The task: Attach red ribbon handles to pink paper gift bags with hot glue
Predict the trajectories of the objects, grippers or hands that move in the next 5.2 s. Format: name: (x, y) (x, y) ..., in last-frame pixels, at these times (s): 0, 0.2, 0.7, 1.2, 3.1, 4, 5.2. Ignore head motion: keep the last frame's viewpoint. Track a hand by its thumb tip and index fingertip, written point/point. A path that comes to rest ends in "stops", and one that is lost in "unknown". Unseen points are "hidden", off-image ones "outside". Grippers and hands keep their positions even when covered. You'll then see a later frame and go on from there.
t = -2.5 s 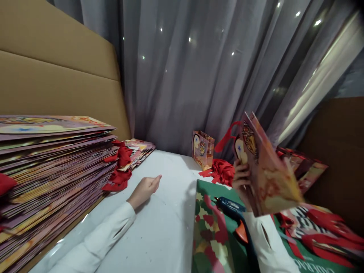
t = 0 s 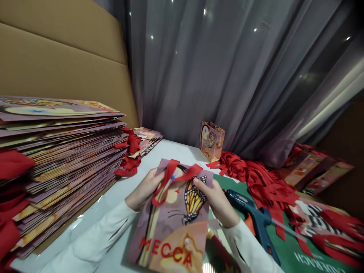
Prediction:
pink butterfly gift bag with two red handles: (173, 218) (177, 218) (182, 197) (198, 184) (176, 244) (184, 202) (158, 197)
left hand: (173, 168)/(174, 170) (177, 173)/(178, 171) (171, 183)/(175, 181) (177, 183)/(166, 154) unknown
right hand: (193, 180)/(190, 181) (198, 178)/(197, 177) (198, 188)/(197, 200) (218, 178)/(211, 163) (197, 225)/(186, 220) (213, 188)/(209, 185) (243, 163)/(247, 165)

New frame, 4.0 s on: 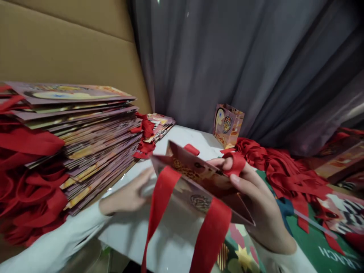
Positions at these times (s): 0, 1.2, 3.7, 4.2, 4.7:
pink butterfly gift bag with two red handles: (198, 186) (171, 178) (74, 95) (67, 96) (60, 98)
left hand: (160, 219)/(165, 191) (156, 187)/(148, 169) (30, 80)/(31, 88) unknown
right hand: (231, 173)/(227, 170) (267, 149)/(272, 151) (206, 128)/(204, 129) (212, 116)/(216, 107) (154, 118)/(156, 117)

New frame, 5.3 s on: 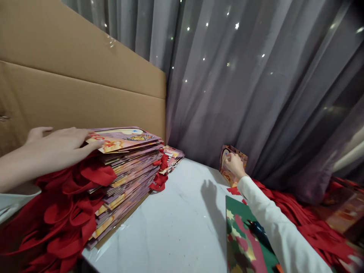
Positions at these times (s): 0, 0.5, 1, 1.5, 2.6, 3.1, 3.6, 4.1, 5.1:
pink butterfly gift bag with two red handles: (118, 138) (114, 142) (109, 145) (112, 141) (131, 146) stops
pink butterfly gift bag: (233, 165) (231, 165) (230, 165) (230, 165) (214, 183) (208, 185) stops
red ribbon strip: hidden hidden hidden hidden hidden hidden (261, 180) (237, 165) (211, 231)
right hand: (227, 159)/(227, 156) (234, 160)/(236, 157) (233, 159)/(236, 156) (233, 159)/(236, 156) (221, 191)/(220, 197) (260, 203)/(255, 201) (264, 178)/(260, 175) (234, 159)/(229, 156) (232, 199)/(233, 216)

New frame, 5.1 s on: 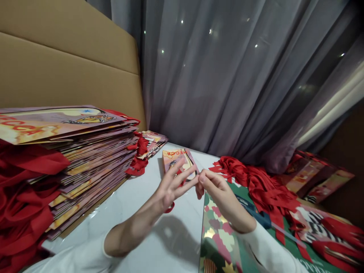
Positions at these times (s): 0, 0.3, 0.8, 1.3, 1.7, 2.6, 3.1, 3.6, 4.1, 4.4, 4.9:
red ribbon strip: (169, 208) (169, 208) (169, 208) (169, 208) (169, 208) (169, 208) (169, 208) (169, 208) (169, 208) (169, 208) (183, 198)
left hand: (171, 189)/(186, 160) (162, 166)/(189, 158) (168, 171)/(197, 168) (166, 170)/(193, 168) (166, 176)/(194, 172) (173, 190)/(202, 182) (186, 212)/(200, 186) (178, 215)/(189, 188) (170, 203)/(175, 195) (167, 198)/(166, 192) (174, 199)/(175, 201)
right hand: (200, 175)/(201, 191) (221, 180)/(217, 191) (214, 193)/(214, 194) (223, 191)/(219, 197) (230, 195)/(224, 205) (213, 204)/(211, 209) (213, 204)/(211, 212) (233, 201)/(230, 222) (255, 213)/(241, 222) (231, 198)/(230, 220) (183, 178)/(184, 175)

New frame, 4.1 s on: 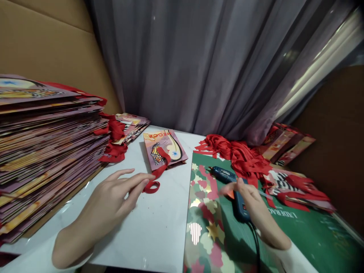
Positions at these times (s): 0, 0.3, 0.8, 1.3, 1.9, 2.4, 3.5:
pink butterfly gift bag: (164, 150) (164, 150) (164, 150) (164, 150) (164, 142) hidden (161, 138)
red ribbon strip: (160, 170) (160, 170) (167, 179) (193, 162) (198, 173) (201, 172) (195, 174)
left hand: (147, 186)/(153, 177) (148, 181)/(148, 175) (158, 181)/(159, 182) (171, 183)/(173, 175) (161, 170)/(165, 161) unknown
right hand: (233, 181)/(220, 191) (211, 172)/(210, 191) (166, 160)/(167, 156) (201, 132)/(200, 136) (176, 168)/(172, 168) (177, 162)/(174, 163) (170, 161)/(167, 164)

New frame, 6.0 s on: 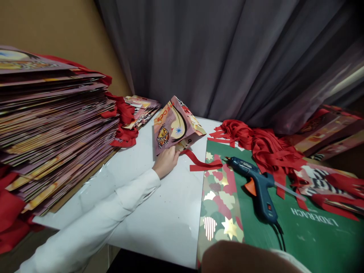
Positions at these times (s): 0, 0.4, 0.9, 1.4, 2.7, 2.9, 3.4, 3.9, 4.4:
pink butterfly gift bag: (176, 127) (177, 128) (176, 127) (175, 126) (161, 115) (164, 119) (167, 128) stops
red ribbon strip: (202, 165) (203, 164) (202, 164) (193, 157) (228, 135) (219, 134) (188, 163) (185, 168) (185, 167)
left hand: (177, 152)/(176, 154) (177, 152)/(175, 155) (178, 152)/(175, 155) (177, 151)/(176, 152) (166, 135)/(164, 133) (169, 139)/(169, 137) (175, 148)/(176, 147) (175, 148)/(170, 148) (176, 146)/(172, 143)

